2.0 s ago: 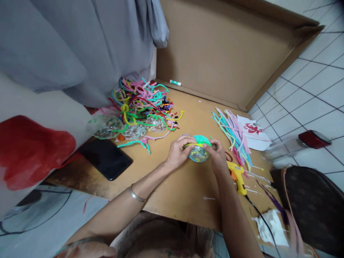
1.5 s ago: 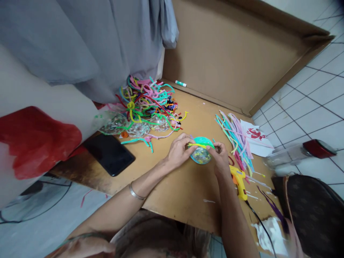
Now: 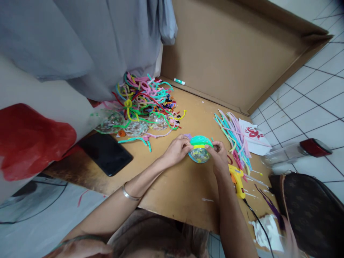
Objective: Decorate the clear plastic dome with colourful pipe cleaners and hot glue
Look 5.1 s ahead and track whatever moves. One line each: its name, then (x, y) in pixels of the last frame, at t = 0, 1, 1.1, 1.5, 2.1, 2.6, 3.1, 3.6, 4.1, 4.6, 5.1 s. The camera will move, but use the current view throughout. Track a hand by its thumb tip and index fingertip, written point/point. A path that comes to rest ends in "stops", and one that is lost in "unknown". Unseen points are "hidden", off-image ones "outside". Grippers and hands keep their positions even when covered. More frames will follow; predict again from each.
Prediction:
right hand: (206, 145)/(213, 144) (207, 145)/(214, 145) (208, 145)/(214, 145) (208, 145)/(214, 146) (208, 145)/(214, 145) (209, 144)/(214, 146) (209, 146)/(214, 146) (209, 148)/(215, 141) (207, 146)/(207, 140) (198, 147)/(207, 141) (204, 147)/(211, 143)

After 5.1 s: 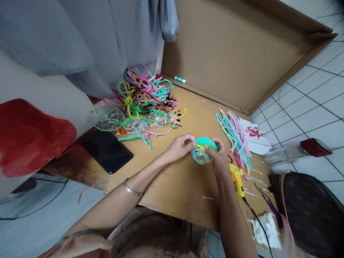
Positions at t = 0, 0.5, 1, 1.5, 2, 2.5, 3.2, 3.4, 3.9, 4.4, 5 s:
clear plastic dome with green and yellow pipe cleaners: (204, 150) (204, 150) (204, 150) (204, 150) (199, 148) (200, 148) (200, 149) (199, 149) stops
left hand: (197, 144)/(195, 147) (198, 148)/(199, 150) (198, 149)/(195, 148) (202, 150)/(195, 142) (199, 147)/(197, 136) (202, 154)/(200, 137) (201, 151)/(200, 138) (201, 150)/(200, 138) (200, 151)/(197, 139) (193, 143)/(194, 138) (198, 153)/(200, 138)
right hand: (205, 146)/(212, 142) (204, 146)/(212, 142) (204, 146)/(211, 142) (205, 146)/(213, 142) (204, 147)/(210, 141) (202, 148)/(210, 141) (201, 148)/(209, 141) (200, 148)/(208, 141) (198, 150)/(206, 140) (200, 149)/(207, 138) (204, 148)/(211, 134)

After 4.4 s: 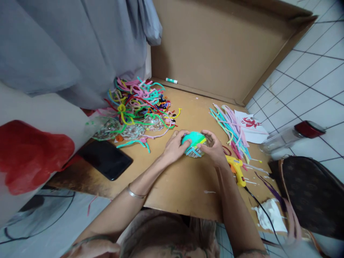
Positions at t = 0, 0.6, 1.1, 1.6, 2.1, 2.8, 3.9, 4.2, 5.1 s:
yellow hot glue gun: (236, 167) (236, 167) (236, 167) (236, 167) (236, 167) (231, 162) (221, 142) stops
left hand: (189, 141)/(189, 135) (195, 150)/(195, 135) (196, 155)/(199, 140) (193, 152)/(197, 137) (194, 151)/(197, 136) (195, 152)/(197, 135) (195, 151)/(192, 131) stops
right hand: (196, 145)/(202, 134) (200, 144)/(207, 130) (197, 143)/(204, 130) (198, 144)/(199, 143) (199, 143)/(197, 145) (225, 160)/(230, 163) (217, 146)/(222, 148) (218, 145)/(223, 146) (218, 145)/(221, 145)

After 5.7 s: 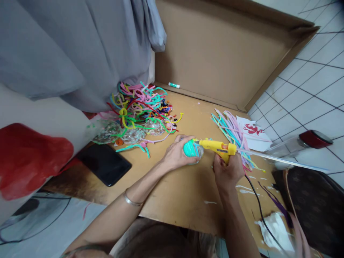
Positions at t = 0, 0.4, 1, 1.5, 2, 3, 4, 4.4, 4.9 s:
clear plastic dome with green and yellow pipe cleaners: (192, 150) (192, 150) (192, 149) (191, 148) (190, 146) (195, 152) (192, 153) (193, 160) (192, 162)
yellow hot glue gun: (221, 149) (222, 149) (222, 150) (233, 150) (229, 161) (230, 159) (233, 163) stops
left hand: (197, 160)/(195, 139) (197, 161)/(195, 139) (196, 160)/(195, 138) (194, 157)/(192, 136) (193, 157)/(193, 137) (197, 164)/(198, 143) (191, 165)/(196, 142) (185, 171)/(204, 158) (183, 170)/(205, 159)
right hand: (220, 154)/(222, 155) (221, 154)/(222, 156) (221, 155)/(222, 158) (225, 153)/(232, 161) (223, 163)/(229, 167) (228, 162)/(237, 163) (204, 145)/(201, 140) (206, 160)/(205, 157) (199, 160)/(201, 157)

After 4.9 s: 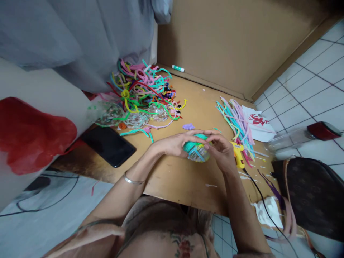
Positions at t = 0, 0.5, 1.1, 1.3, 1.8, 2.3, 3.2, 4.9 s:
clear plastic dome with green and yellow pipe cleaners: (197, 148) (196, 148) (195, 149) (196, 147) (195, 148) (191, 148) (196, 148) (199, 134)
left hand: (187, 156)/(210, 146) (186, 154)/(210, 146) (187, 154)/(211, 143) (187, 154)/(202, 138) (193, 145)/(195, 138) (191, 146)/(193, 138) (191, 144)/(191, 137) (191, 134)/(190, 127)
right hand: (204, 146)/(206, 143) (202, 147)/(200, 148) (201, 147)/(199, 148) (202, 145)/(200, 147) (200, 145)/(196, 146) (196, 144)/(193, 145) (208, 148)/(211, 137) unknown

